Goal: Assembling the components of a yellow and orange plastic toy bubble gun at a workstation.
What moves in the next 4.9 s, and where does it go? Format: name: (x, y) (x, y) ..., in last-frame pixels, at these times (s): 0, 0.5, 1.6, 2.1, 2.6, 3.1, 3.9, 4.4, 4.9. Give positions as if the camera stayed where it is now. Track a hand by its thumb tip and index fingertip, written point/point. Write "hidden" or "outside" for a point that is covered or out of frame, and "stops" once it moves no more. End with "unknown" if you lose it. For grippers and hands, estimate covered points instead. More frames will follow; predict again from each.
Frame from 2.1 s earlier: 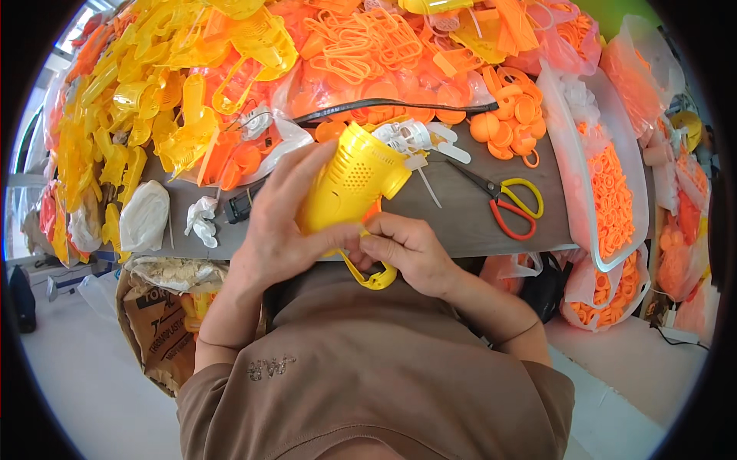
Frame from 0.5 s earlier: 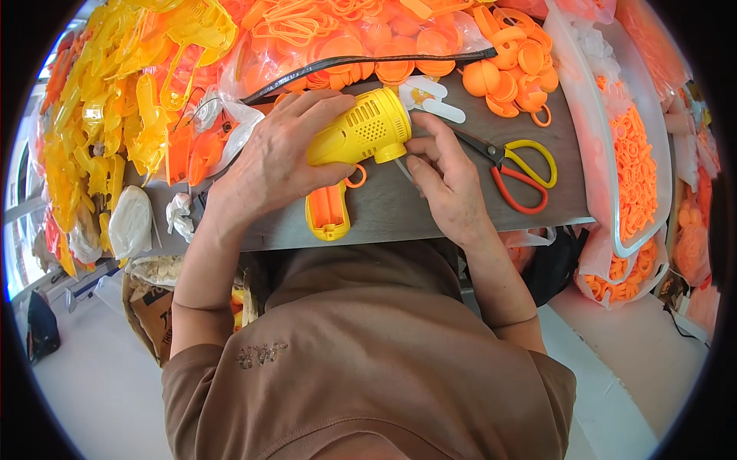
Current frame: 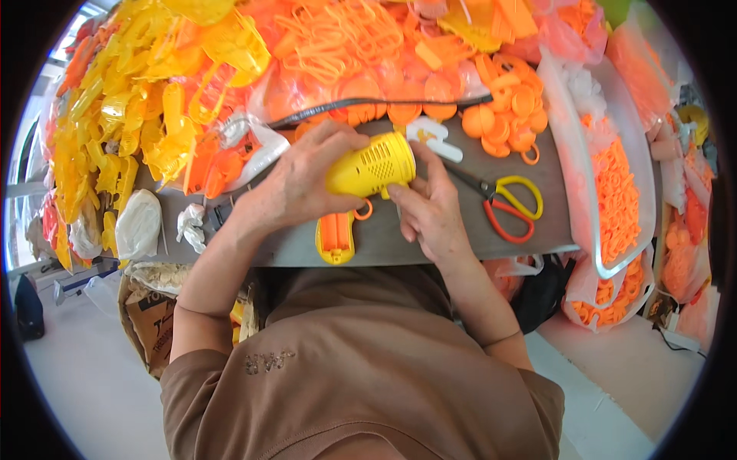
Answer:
yellow toy bubble gun body: (366, 172) (364, 204) (371, 226) (378, 235) (376, 242) (374, 207) (376, 202) (371, 224) (367, 208)
left hand: (354, 200)/(365, 143) (347, 266)/(352, 180) (343, 245)/(341, 187) (353, 257)/(345, 182) (368, 271)/(387, 188) (368, 238)/(365, 148) (369, 234)/(360, 143) (365, 258)/(358, 169) (349, 223)/(330, 197)
right hand: (391, 189)/(408, 148) (403, 243)/(435, 145) (371, 288)/(398, 176) (368, 277)/(416, 184) (370, 273)/(407, 185) (390, 233)/(427, 210) (391, 226)/(431, 185) (361, 270)/(365, 174) (358, 241)/(387, 157)

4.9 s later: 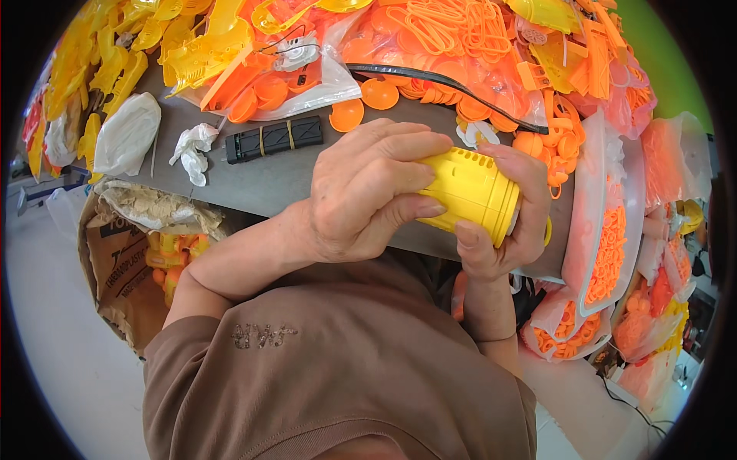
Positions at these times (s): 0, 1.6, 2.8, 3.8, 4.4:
yellow toy bubble gun body: (463, 193) (336, 178) (333, 175) (327, 185) (349, 165)
left hand: (432, 201)/(430, 167) (339, 219)/(351, 104) (224, 215)/(328, 66) (284, 153)/(324, 106) (318, 118)/(353, 86)
right hand: (439, 223)/(500, 153) (409, 201)/(406, 191) (406, 283)/(431, 195) (470, 203)/(463, 179) (499, 218)/(504, 215)

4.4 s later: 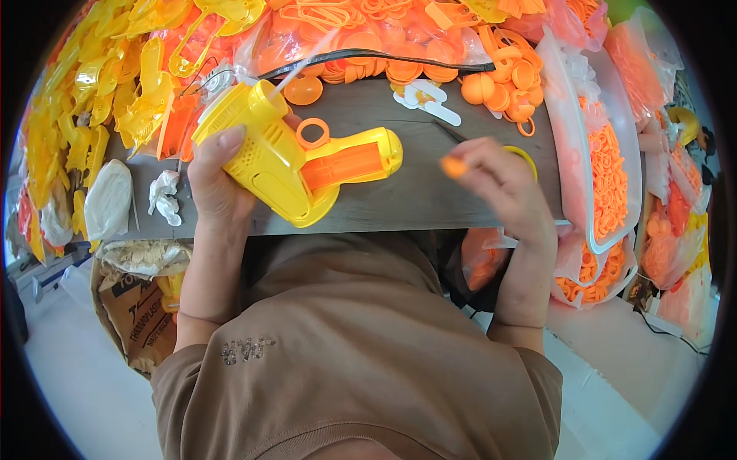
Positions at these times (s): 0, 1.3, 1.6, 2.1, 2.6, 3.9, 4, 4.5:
yellow toy bubble gun body: (280, 167) (292, 221) (285, 235) (285, 251) (289, 238) (290, 186) (288, 186) (309, 224)
small orange domed end cap: (454, 167) (403, 243) (392, 253) (388, 277) (405, 244) (405, 182) (403, 180) hidden
left hand: (231, 137)/(264, 94) (249, 205)/(281, 136) (251, 224)/(276, 160) (251, 244)/(276, 185) (251, 227)/(269, 159) (242, 171)/(264, 108) (240, 170)/(263, 109) (308, 231)/(304, 159)
right hand: (463, 171)/(468, 166) (407, 257)/(386, 224) (394, 268)/(377, 234) (382, 293)/(372, 254) (402, 260)/(388, 219) (401, 199)/(393, 156) (399, 199)/(391, 158) (349, 229)/(360, 147)

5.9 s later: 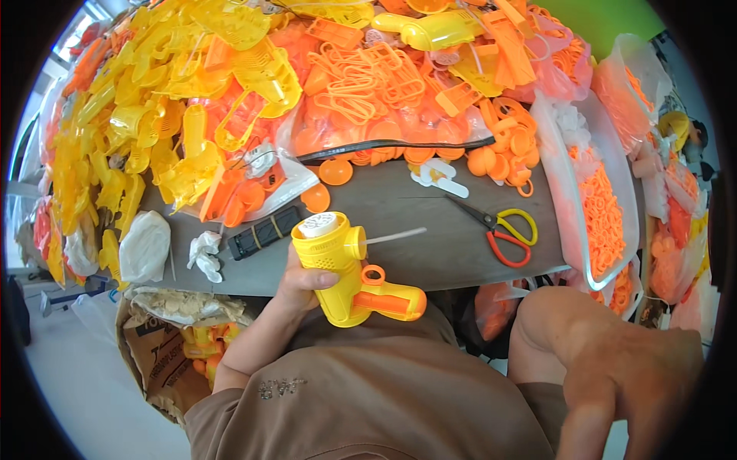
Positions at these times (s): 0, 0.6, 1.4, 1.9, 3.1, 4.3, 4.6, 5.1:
yellow toy bubble gun body: (341, 274) (338, 270) (344, 266) (340, 264) (340, 260) (350, 260) (342, 265) (350, 259)
bunch of orange plastic rings: hidden hidden hidden hidden hidden hidden (590, 29) (412, 163)
left hand: (329, 278)/(349, 227) (329, 275)/(347, 223) (331, 265)/(346, 214) (322, 262)/(343, 215) (321, 262)/(343, 214) (336, 268)/(356, 217) (326, 273)/(346, 221) (335, 259)/(358, 210)
right hand: (643, 418)/(617, 436) (636, 418)/(623, 427) (614, 267)/(605, 276) (597, 183)/(597, 179) (546, 44)/(550, 32) (549, 17)/(554, 13) (600, 11)/(596, 11) (408, 181)/(408, 162)

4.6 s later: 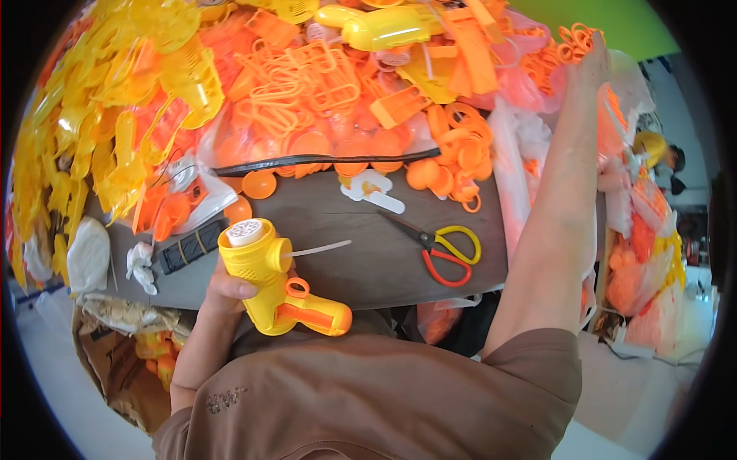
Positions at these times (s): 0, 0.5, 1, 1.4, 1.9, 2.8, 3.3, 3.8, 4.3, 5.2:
yellow toy bubble gun body: (267, 282) (274, 276) (269, 271) (270, 276) (277, 293) (267, 284) (260, 296) (289, 305) (294, 308) (289, 313)
small orange domed end cap: (344, 321) (353, 316) (351, 300) (349, 309) (353, 332) (347, 326) (341, 336) (349, 342) (352, 342) (359, 344)
bunch of orange plastic rings: (576, 44) (344, 177) (317, 208) stops
orange plastic ring: hidden hidden (375, 236) (385, 228) (387, 254) hidden hidden hidden hidden hidden
orange plastic ring: hidden hidden hidden (318, 262) (318, 262) (318, 262) (362, 269) (330, 289) (331, 292) (324, 295)
left hand: (249, 292)/(274, 233) (257, 279)/(286, 222) (253, 267)/(273, 213) (258, 272)/(278, 219) (275, 298)/(299, 240) (252, 280)/(278, 229) (249, 297)/(270, 239) (296, 318)/(310, 262) (314, 327)/(302, 265) (302, 336)/(308, 271)
right hand: (592, 27)/(588, 27) (337, 196)/(339, 175) (344, 202)/(326, 182) (390, 251)/(394, 238) (388, 257)/(387, 233) (378, 284)/(379, 273) (366, 280)/(371, 271) (336, 296)/(327, 239) (332, 299)/(334, 268) (447, 179)/(446, 174)

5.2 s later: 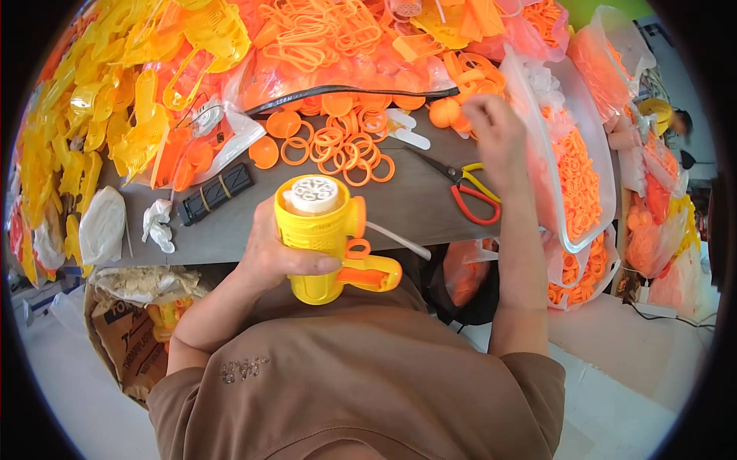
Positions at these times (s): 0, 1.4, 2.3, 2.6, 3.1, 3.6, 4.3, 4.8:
yellow toy bubble gun body: (319, 245) (359, 233) (349, 246) (350, 261) (351, 273) (352, 274) (347, 274) (369, 190)
orange plastic ring: (358, 216) (405, 225) (389, 233) (386, 254) (386, 266) (387, 266) (405, 229) (418, 203)
wide orange nozzle cap: hidden (374, 189) (354, 191) (354, 218) (355, 233) (358, 235) (358, 240) (436, 144)
left hand: (335, 266)/(337, 203) (386, 261)/(391, 192) (367, 258)/(380, 200) (365, 275)/(378, 218) (368, 288)/(374, 229) (374, 284)/(361, 201) (374, 291)/(363, 212) (341, 224)/(341, 167)
right hand: (466, 113)/(465, 110) (379, 176)/(351, 164) (370, 213)/(340, 175) (376, 228)/(338, 208) (380, 240)/(340, 225) (389, 239)/(347, 218) (369, 282)/(375, 241) (418, 134)/(392, 128)

